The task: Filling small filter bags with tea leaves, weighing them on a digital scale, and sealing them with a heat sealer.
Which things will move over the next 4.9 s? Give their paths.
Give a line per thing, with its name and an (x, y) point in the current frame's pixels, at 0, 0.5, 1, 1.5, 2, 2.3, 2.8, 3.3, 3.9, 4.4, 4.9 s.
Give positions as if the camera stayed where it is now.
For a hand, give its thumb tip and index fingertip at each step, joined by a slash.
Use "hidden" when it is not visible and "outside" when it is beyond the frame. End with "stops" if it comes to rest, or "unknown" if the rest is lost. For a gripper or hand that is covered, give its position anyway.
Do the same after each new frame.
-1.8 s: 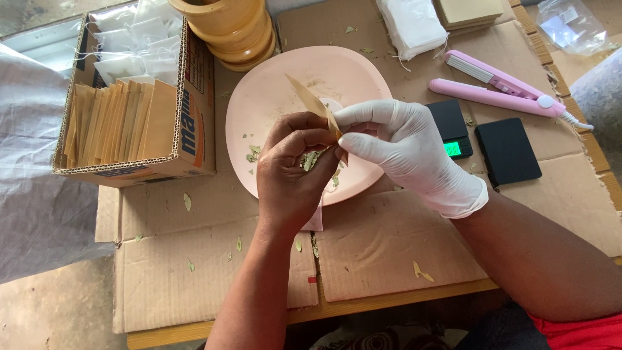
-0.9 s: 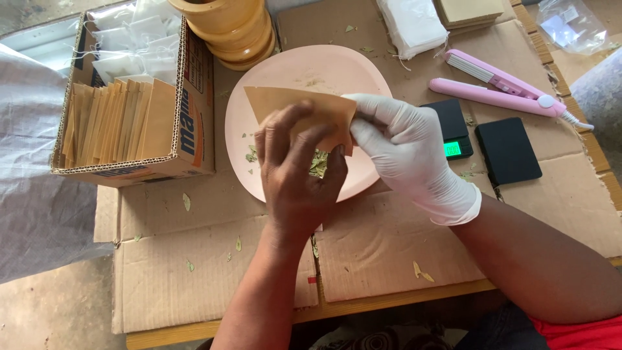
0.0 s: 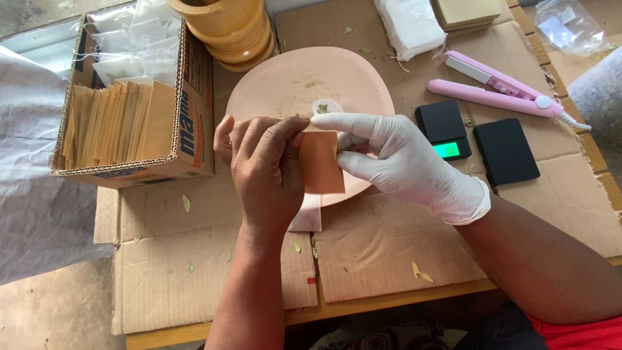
brown paper pouch: (309, 161) (317, 171) (318, 175) (310, 177) (309, 157) (307, 164) (294, 187) (302, 196) (309, 185) (308, 177) (297, 183)
left hand: (291, 129)/(306, 126) (309, 134)/(306, 142) (312, 133)/(310, 146) (302, 133)/(301, 153) (338, 167)/(312, 102) (305, 194)/(301, 115) (272, 207)/(302, 146) (316, 212)/(324, 154) (325, 211)/(311, 131) (314, 208)/(305, 129) (315, 204)/(312, 135)
right hand: (342, 155)/(311, 122) (341, 163)/(306, 130) (339, 156)/(313, 128) (329, 161)/(313, 164) (333, 151)/(327, 148) (325, 158)/(322, 154) (309, 179)/(303, 182) (327, 178)/(310, 170) (323, 195)/(302, 126) (320, 174)/(326, 151) (317, 192)/(300, 176)

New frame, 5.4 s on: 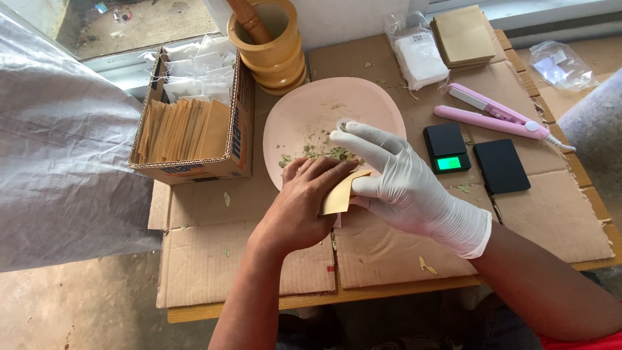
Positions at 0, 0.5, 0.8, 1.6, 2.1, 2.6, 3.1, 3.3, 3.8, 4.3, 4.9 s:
brown paper pouch: (335, 194) (333, 192) (337, 199) (338, 194) (329, 182) (327, 178) (327, 181) (330, 186) (333, 189) (331, 190) (329, 182)
left hand: (329, 212)/(356, 164) (336, 205)/(350, 162) (332, 214)/(353, 165) (342, 219)/(350, 159) (338, 202)/(332, 149) (332, 207)/(328, 144) (333, 209)/(334, 150) (332, 210)/(336, 154) (327, 218)/(337, 154) (315, 203)/(335, 171) (300, 201)/(312, 153)
right hand: (338, 197)/(342, 188) (341, 204)/(357, 192) (344, 207)/(347, 200) (376, 177)/(342, 142) (353, 186)/(348, 164) (344, 190)/(339, 184) (343, 198)/(333, 188) (343, 201)/(345, 195) (350, 208)/(361, 205) (352, 214)/(366, 205) (351, 208)/(359, 205)

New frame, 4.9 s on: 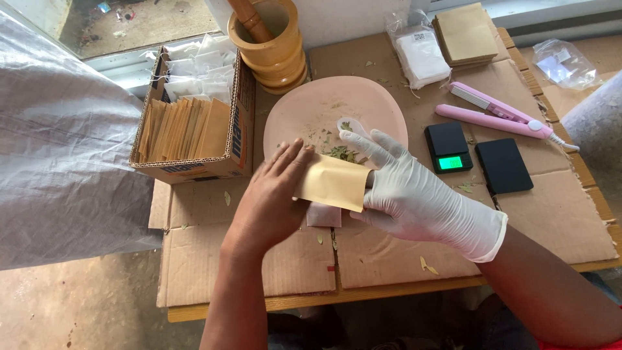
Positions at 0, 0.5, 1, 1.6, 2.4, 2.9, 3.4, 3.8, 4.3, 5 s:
brown paper pouch: (328, 181) (335, 204) (314, 196) (283, 187) (280, 187) (280, 186) (299, 175) (305, 174) stops
filled white tea filter bag: (325, 213) (325, 213) (325, 213) (325, 213) (308, 208) (305, 212) (333, 168) (336, 165) stops
left hand: (299, 200)/(312, 152) (338, 222)/(348, 179) (335, 218)/(330, 171) (290, 206)/(297, 157) (288, 205)/(293, 158) (287, 204)/(293, 155) (304, 200)/(299, 148) (306, 194)/(301, 146) (308, 201)/(299, 147) (312, 208)/(298, 148)
right hand: (351, 208)/(359, 204) (360, 202)/(378, 221) (329, 211)/(338, 201) (338, 191)/(335, 174) (327, 203)/(330, 182) (334, 203)/(325, 193) (365, 148)/(366, 150) stops

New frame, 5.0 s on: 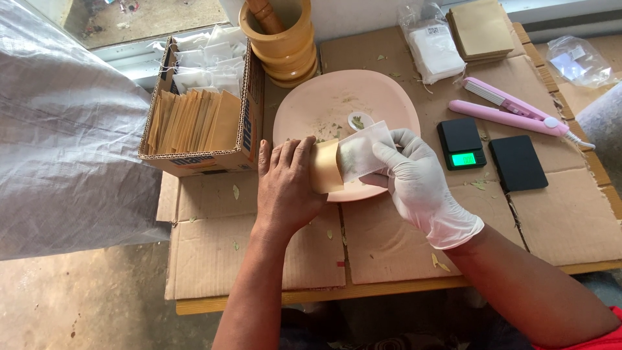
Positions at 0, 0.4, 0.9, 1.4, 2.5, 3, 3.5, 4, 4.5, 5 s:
brown paper pouch: (320, 167) (320, 167) (321, 168) (324, 169) (334, 187) (339, 193) (340, 195) (317, 175) (309, 177) (309, 179)
filled white tea filter bag: (363, 153) (361, 154) (355, 162) (358, 163) (367, 194) (375, 203) hidden hidden hidden hidden
left hand: (323, 202)/(310, 141) (324, 201)/(310, 140) (326, 202)/(312, 141) (331, 201)/(315, 140) (345, 211)/(355, 155) (339, 221)/(365, 164) (361, 212)/(367, 173) (291, 157)/(284, 128) (285, 165)/(279, 133) (282, 162)/(288, 132)
right hand: (377, 143)/(380, 143) (370, 148)/(374, 147) (358, 149)/(360, 154) (359, 162)/(362, 156) (379, 182)/(359, 185) (382, 188)/(359, 195) (355, 210)/(339, 178) (334, 195)/(336, 141) (334, 200)/(340, 185) (337, 207)/(324, 164)

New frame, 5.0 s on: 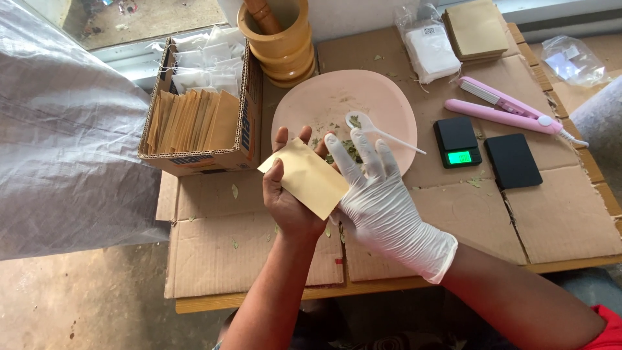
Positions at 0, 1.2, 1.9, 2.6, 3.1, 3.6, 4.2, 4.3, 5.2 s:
left hand: (279, 162)/(285, 132) (281, 166)/(281, 130) (272, 159)/(280, 133) (271, 162)/(278, 136) (272, 162)/(278, 139) (271, 163)/(277, 137) (268, 161)/(274, 138) (267, 162)/(273, 138) (273, 163)/(279, 140)
right hand: (334, 206)/(321, 163) (347, 197)/(332, 180) (342, 196)/(334, 188) (333, 186)/(336, 184) (354, 188)/(336, 193) (344, 197)/(329, 192) (337, 208)/(333, 184) (337, 205)/(334, 186) (326, 225)/(327, 195)

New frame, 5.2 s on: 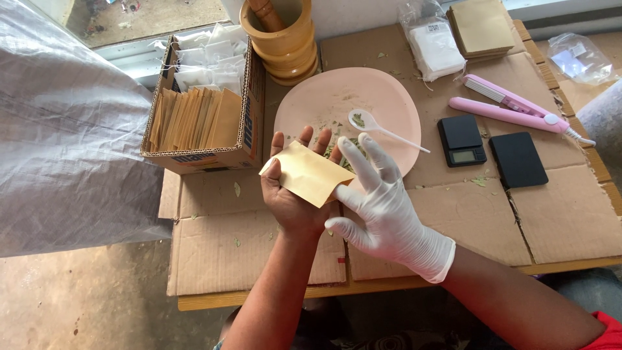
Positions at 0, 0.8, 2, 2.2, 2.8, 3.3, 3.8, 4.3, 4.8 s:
brown paper pouch: (307, 174) (304, 172) (323, 165) (336, 177) (354, 159) (360, 185) (377, 197) stops
left hand: (275, 161)/(281, 138) (270, 160)/(276, 138) (277, 164)/(279, 125) (288, 163)/(280, 128) (332, 169)/(328, 145) (351, 169)/(350, 162) (360, 170)/(362, 174) (364, 173)/(362, 174) (367, 178)/(364, 176)
right hand: (328, 223)/(329, 193) (331, 221)/(326, 188) (352, 167)/(345, 168) (365, 146)/(353, 158) (381, 137)/(372, 119) (366, 165)/(368, 154) (382, 173)/(383, 168) (385, 171)/(386, 165) (388, 169)/(388, 163)

